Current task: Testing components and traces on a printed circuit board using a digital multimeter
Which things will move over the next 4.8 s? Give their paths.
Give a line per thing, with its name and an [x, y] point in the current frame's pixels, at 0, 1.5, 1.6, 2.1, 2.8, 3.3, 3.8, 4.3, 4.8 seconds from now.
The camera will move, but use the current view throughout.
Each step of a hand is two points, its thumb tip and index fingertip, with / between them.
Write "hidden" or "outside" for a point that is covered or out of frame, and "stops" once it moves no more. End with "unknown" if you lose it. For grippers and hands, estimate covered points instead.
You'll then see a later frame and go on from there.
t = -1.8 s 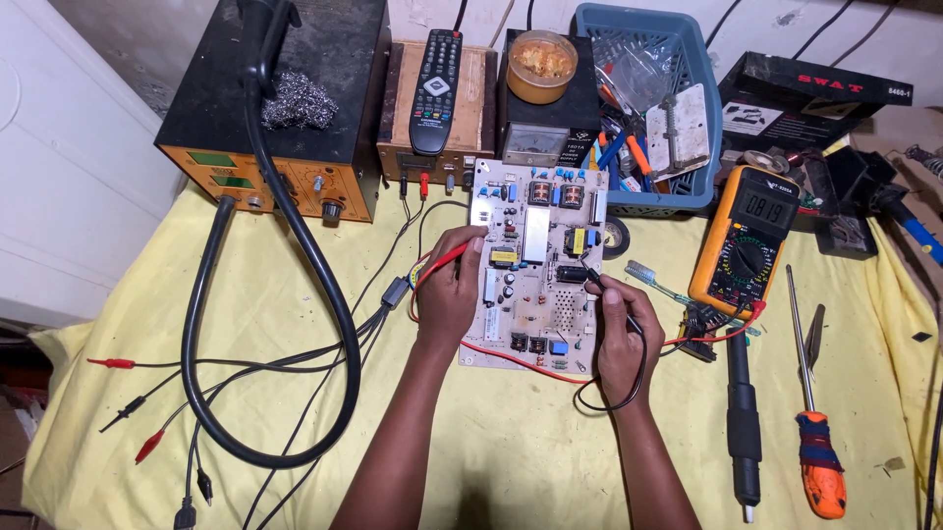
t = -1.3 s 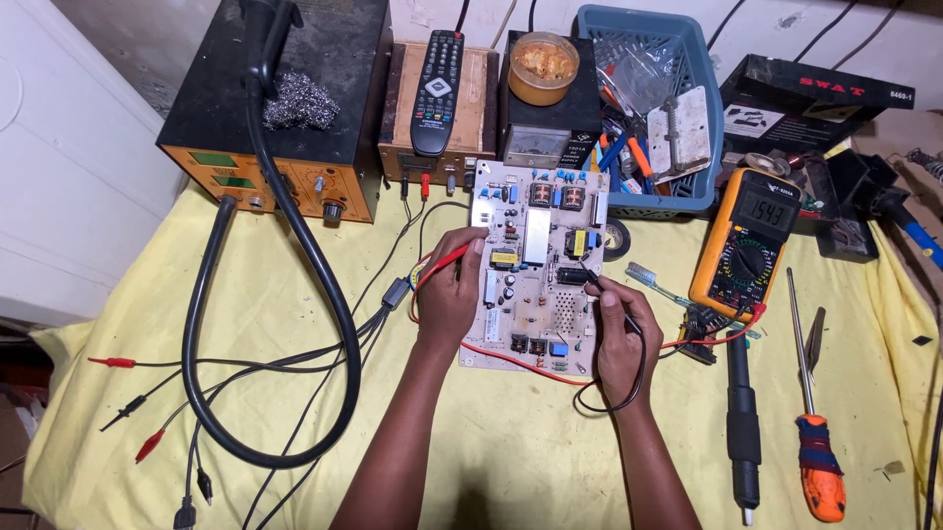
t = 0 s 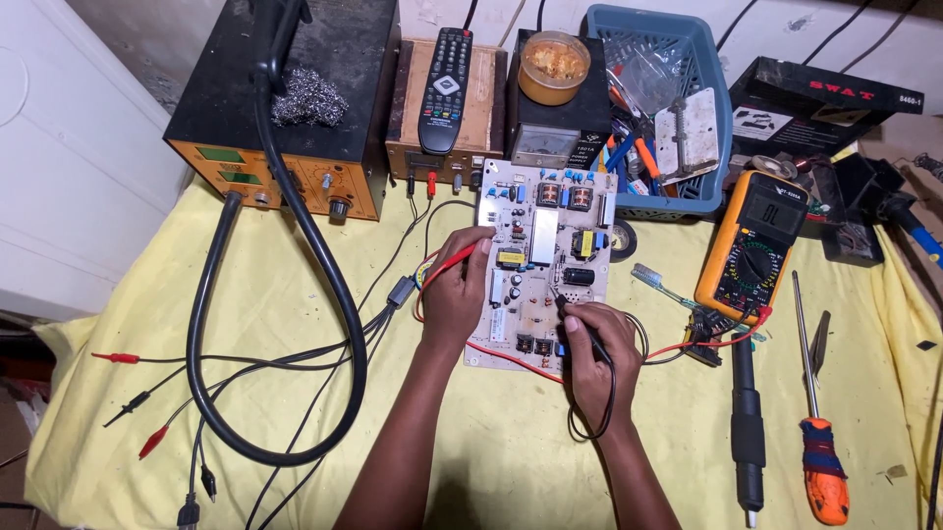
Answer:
right hand: [570, 318]/[566, 312] [571, 317]/[567, 315] [572, 317]/[567, 315] [573, 317]/[569, 314] [550, 325]/[550, 313] stops

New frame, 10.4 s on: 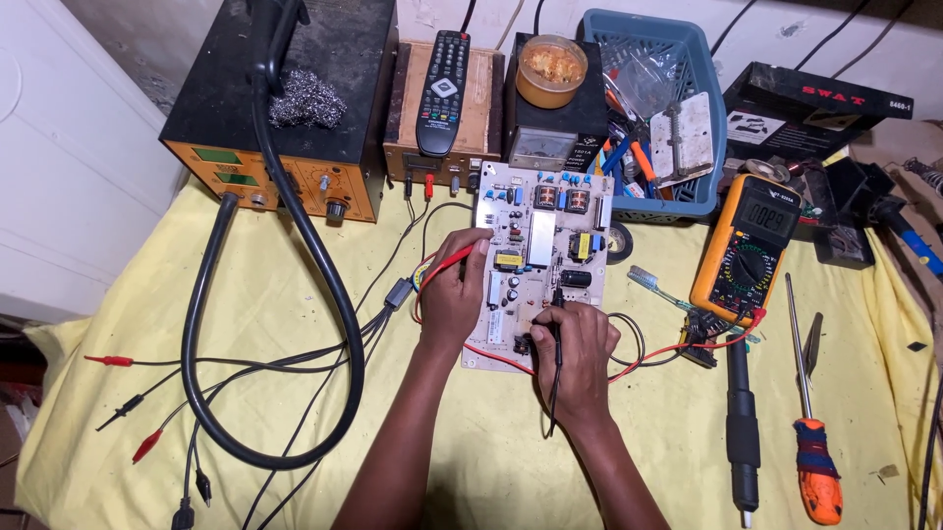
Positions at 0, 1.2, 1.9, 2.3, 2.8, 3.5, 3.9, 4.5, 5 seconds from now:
black multimeter probe: [558, 309] [558, 308] [561, 311] [543, 320] [544, 313] [651, 311] [640, 306] stops
right hand: [535, 329]/[541, 321] [535, 329]/[542, 320] [537, 333]/[545, 322] [538, 335]/[538, 321] [541, 320]/[542, 310] [627, 328]/[640, 291] [621, 326]/[629, 288] [631, 320]/[636, 287] [635, 321]/[642, 286]

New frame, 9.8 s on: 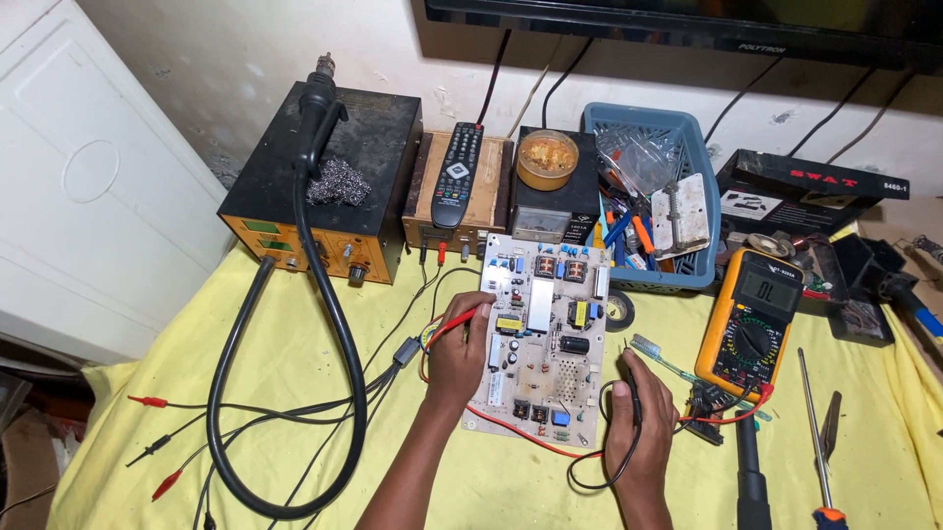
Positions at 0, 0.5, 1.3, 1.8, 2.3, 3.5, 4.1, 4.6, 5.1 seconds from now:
black multimeter probe: [631, 375] [631, 376] [645, 376] [652, 376] [658, 378] [652, 380] [641, 379] [616, 382] [624, 356]
right hand: [621, 386]/[625, 354] [621, 386]/[626, 354] [634, 390]/[646, 355] [639, 394]/[650, 359] [641, 396]/[653, 364] [637, 393]/[646, 362] [631, 394]/[640, 361] [605, 397]/[610, 365] [630, 362]/[623, 349]

